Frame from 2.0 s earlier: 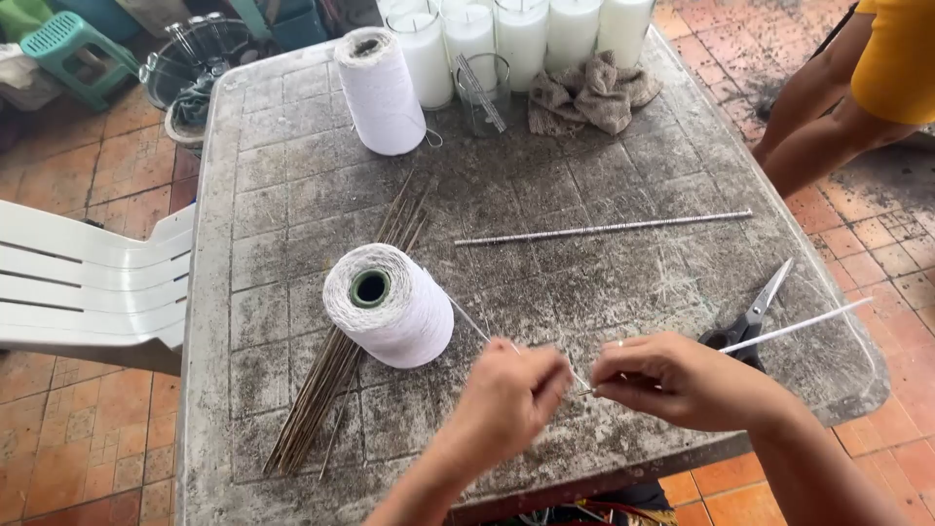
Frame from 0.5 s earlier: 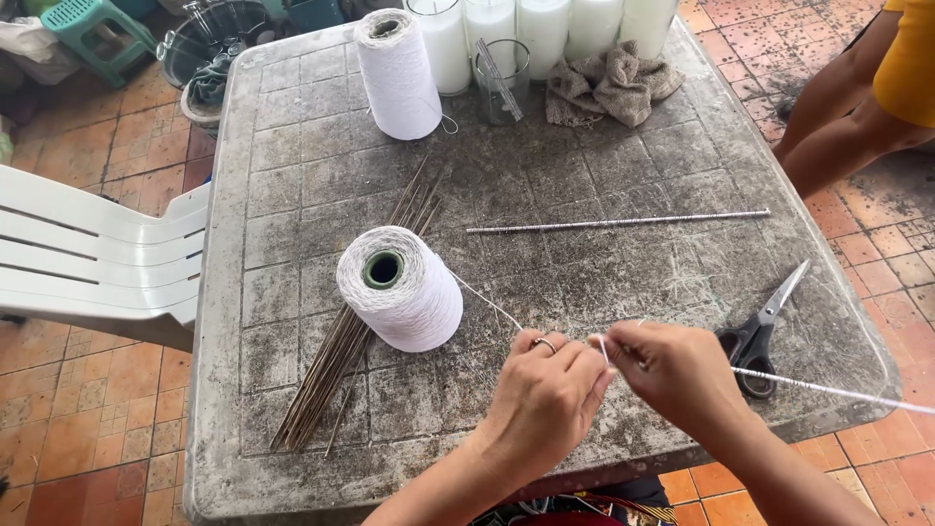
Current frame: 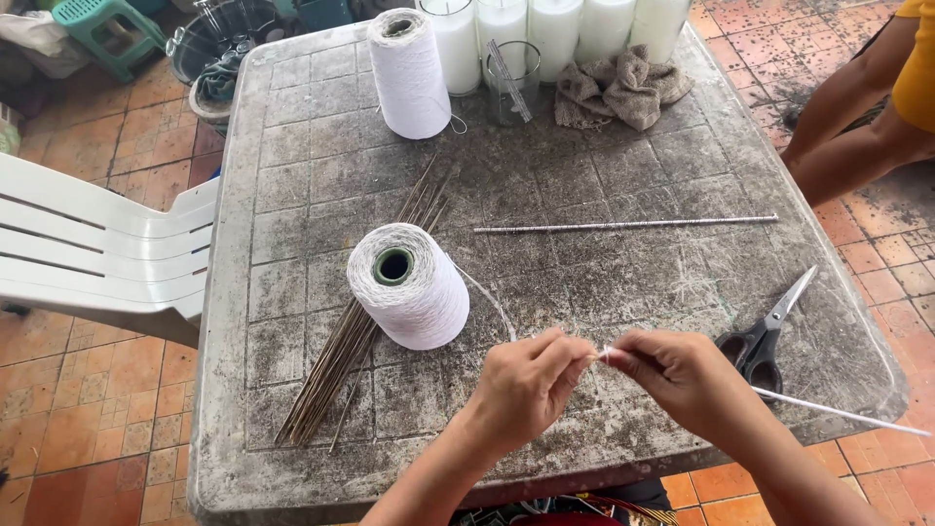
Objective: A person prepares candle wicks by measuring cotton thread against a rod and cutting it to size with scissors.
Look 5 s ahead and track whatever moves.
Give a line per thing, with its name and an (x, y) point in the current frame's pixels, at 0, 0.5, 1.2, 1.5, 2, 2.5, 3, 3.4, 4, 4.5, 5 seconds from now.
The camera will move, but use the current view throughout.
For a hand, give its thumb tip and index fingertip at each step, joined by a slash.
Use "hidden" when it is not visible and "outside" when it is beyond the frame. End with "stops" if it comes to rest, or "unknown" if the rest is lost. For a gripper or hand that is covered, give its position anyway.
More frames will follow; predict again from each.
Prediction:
black-handled scissors: (767, 330) (767, 330) (767, 330) (767, 330) (767, 330) (767, 330) (767, 330) (759, 345) (715, 416) (690, 372) (681, 367)
thread-wrapped stick: (768, 394) (745, 408) (733, 386) (590, 348) (576, 341) (589, 339) (761, 280) (845, 297) (765, 310) (710, 318) (744, 450)
white cotton thread strand: (497, 308) (481, 329) (479, 322) (483, 328) (490, 320) (499, 311) (577, 314) (638, 320) (620, 303) (589, 322) (582, 322)
left hand: (586, 357)/(587, 362) (585, 358)/(592, 347) (571, 358)/(574, 368) (580, 385)/(579, 391) (545, 347)/(556, 360) (572, 350)/(582, 364) (689, 344)/(682, 319) (733, 355)/(734, 335) (710, 477)/(714, 398) (702, 429)/(704, 381) (675, 427)/(683, 335)
right hand: (607, 366)/(612, 368) (597, 351)/(592, 347) (587, 368)/(584, 370) (595, 353)/(587, 362) (589, 350)/(568, 341) (596, 343)/(583, 343) (761, 286)/(762, 275) (846, 299)/(843, 289) (768, 316)/(763, 313) (713, 319)/(708, 317) (697, 327)/(689, 328)

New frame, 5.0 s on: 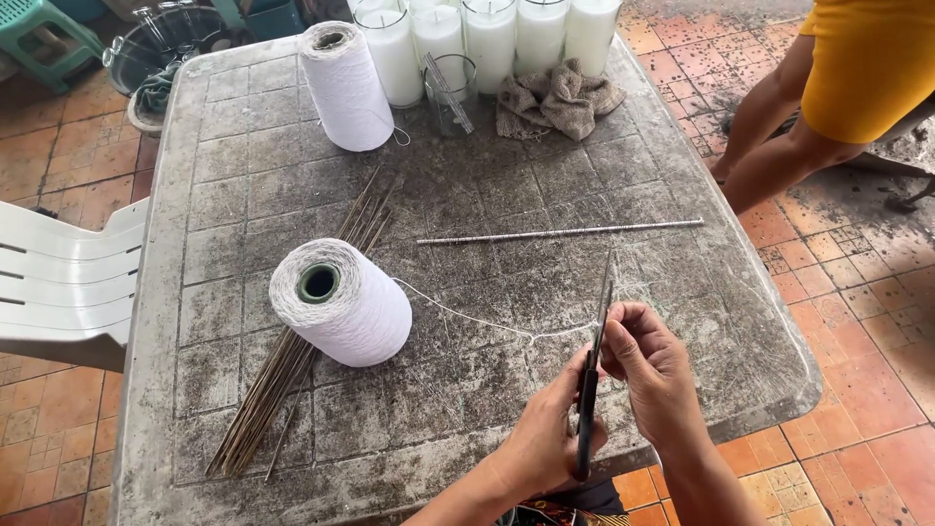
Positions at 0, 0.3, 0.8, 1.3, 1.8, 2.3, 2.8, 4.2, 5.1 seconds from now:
black-handled scissors: (592, 368) (558, 364) (560, 358) (556, 358) (547, 371) (567, 360) stops
thread-wrapped stick: (653, 446) (619, 321) (720, 426) (716, 410) (728, 383) (525, 337) (563, 247) (542, 248) (542, 248)
white cotton thread strand: (504, 329) (500, 330) (492, 326) (489, 325) (476, 324) (476, 324) (476, 324) (499, 393) (479, 311)
left hand: (593, 427)/(598, 337) (581, 390)/(578, 362) (526, 417)/(526, 328) (527, 402)/(526, 334) (550, 417)/(533, 390) (562, 351)/(544, 303) (527, 254)/(544, 236) (461, 418)/(466, 399) (332, 290)/(343, 294)
right hand: (610, 328)/(604, 329) (619, 328)/(615, 330) (602, 347)/(599, 333) (592, 348)/(593, 342) (580, 368)/(566, 353) (504, 435)/(475, 439) (690, 302)/(718, 283) (554, 381)/(535, 392) (642, 297)/(641, 324)

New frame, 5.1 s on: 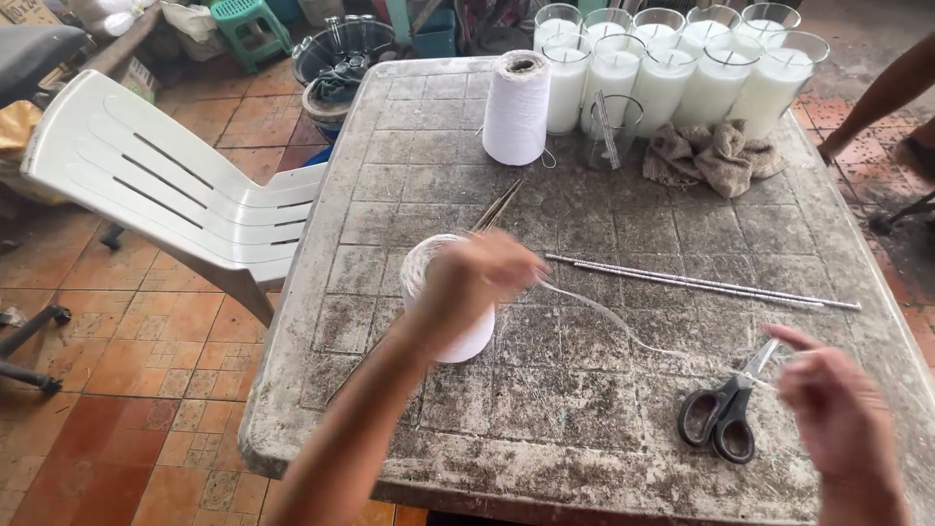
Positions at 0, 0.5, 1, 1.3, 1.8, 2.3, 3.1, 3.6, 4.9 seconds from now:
white cotton thread strand: (628, 330) (662, 369) (652, 379) (647, 410) (592, 290) (595, 368) (625, 368) (628, 370) (516, 401)
left hand: (530, 271)/(537, 277) (431, 375)/(447, 358) (644, 353)/(615, 365) (527, 453)/(532, 445) (393, 181)/(397, 169) (628, 429)/(610, 440) (589, 284)/(586, 326) (424, 388)/(428, 392) (273, 492)/outside
right hand: (804, 362)/(797, 389) (918, 374)/(922, 420) (683, 409)/(656, 429) (795, 375)/(805, 421) (783, 417)/(772, 415) (635, 431)/(633, 473) (690, 414)/(667, 428) (901, 370)/(887, 385) (737, 332)/(731, 326)

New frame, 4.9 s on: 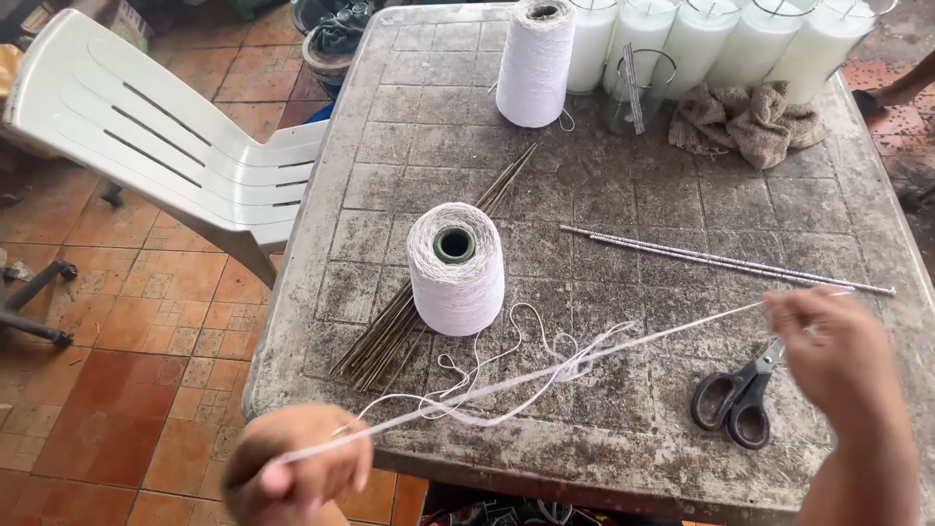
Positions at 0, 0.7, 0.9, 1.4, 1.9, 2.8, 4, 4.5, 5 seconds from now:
white thread cone: (456, 269) (456, 269) (456, 269) (456, 269) (456, 269) (519, 286) (476, 245) stops
black-handled scissors: (752, 380) (752, 380) (752, 380) (752, 380) (752, 380) (752, 380) (749, 359) (869, 371) (869, 371)
thin bare wooden stick: hidden hidden hidden hidden hidden (440, 237) (680, 324) (726, 355) (801, 367)
white cotton thread strand: (533, 376) (481, 358) (480, 357) (477, 358) (491, 370) (475, 381) (481, 364) (498, 368) (490, 351)
left hand: (281, 473)/(304, 509) (581, 377)/(586, 355) (561, 369)/(563, 362) (570, 379)/(573, 329) (451, 348)/(459, 352) (386, 301)/(378, 308) (590, 351)/(570, 348) (634, 364)/(621, 363) (609, 333)/(607, 312)
right hand: (771, 309)/(763, 303) (591, 366)/(596, 397) (600, 353)/(591, 364) (568, 367)/(586, 366) (461, 322)/(471, 257) (508, 336)/(541, 289) (671, 387)/(709, 352) (705, 385)/(745, 339) (708, 365)/(710, 354)

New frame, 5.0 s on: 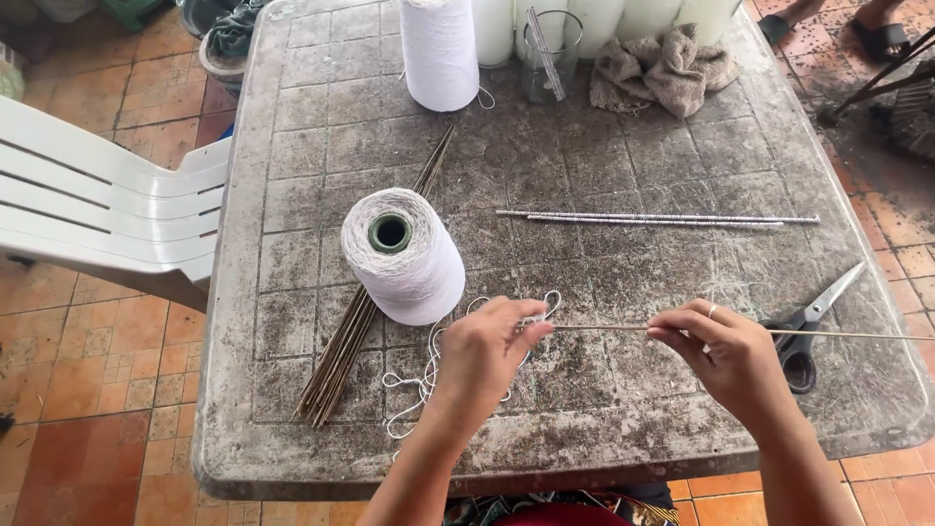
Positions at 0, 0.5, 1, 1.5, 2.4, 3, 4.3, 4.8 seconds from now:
white cotton thread strand: (431, 373) (436, 371) (440, 360) (439, 361) (441, 354) (440, 348) (440, 361) (440, 362)
left hand: (549, 328)/(545, 306) (535, 322)/(542, 309) (551, 347)/(574, 318) (576, 350)/(576, 338) (556, 370)/(552, 299) (540, 376)/(551, 331) (547, 353)/(557, 346) (559, 363)/(559, 368)
right hand: (653, 340)/(653, 328) (610, 338)/(603, 326) (600, 342)/(597, 329) (593, 347)/(591, 337) (578, 370)/(561, 322) (582, 369)/(558, 361) (576, 352)/(553, 343) (581, 351)/(560, 338)

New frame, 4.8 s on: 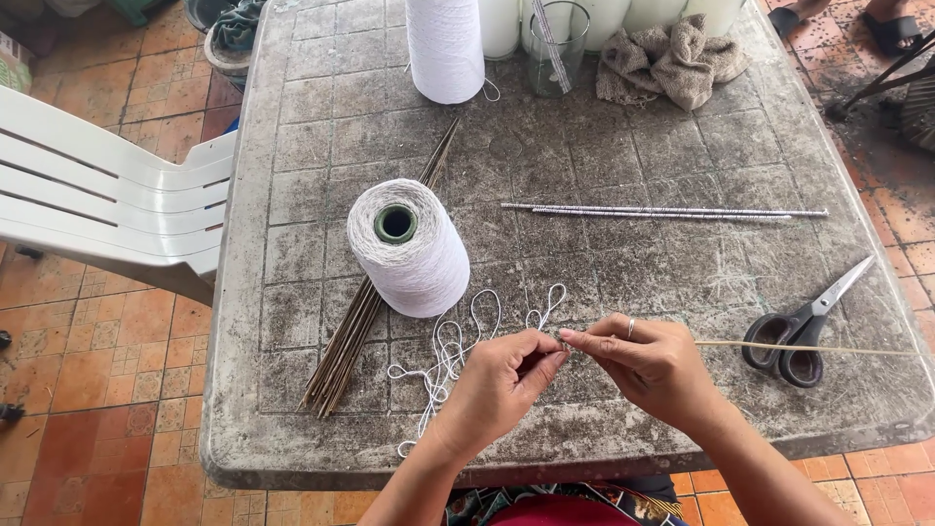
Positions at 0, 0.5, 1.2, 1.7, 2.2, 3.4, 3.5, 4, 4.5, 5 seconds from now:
thin bare wooden stick: (745, 343) (764, 341) (752, 338) (759, 341) (769, 342) (761, 326) (761, 330) (758, 338) (758, 325) (764, 322)
left hand: (564, 360)/(565, 365) (582, 371)/(584, 379) (561, 329)/(556, 345) (572, 329)/(570, 352) (577, 338)/(572, 360) (576, 357)/(576, 381) (571, 323)/(572, 347) (562, 326)/(562, 346) (570, 327)/(572, 347) (590, 353)/(583, 370)
right hand: (587, 348)/(566, 335) (609, 341)/(581, 338) (598, 365)/(578, 356) (609, 359)/(588, 356) (612, 365)/(594, 361) (604, 362)/(593, 358) (603, 370)/(588, 360) (611, 378)/(589, 368) (607, 372)/(590, 366) (625, 359)/(599, 360)

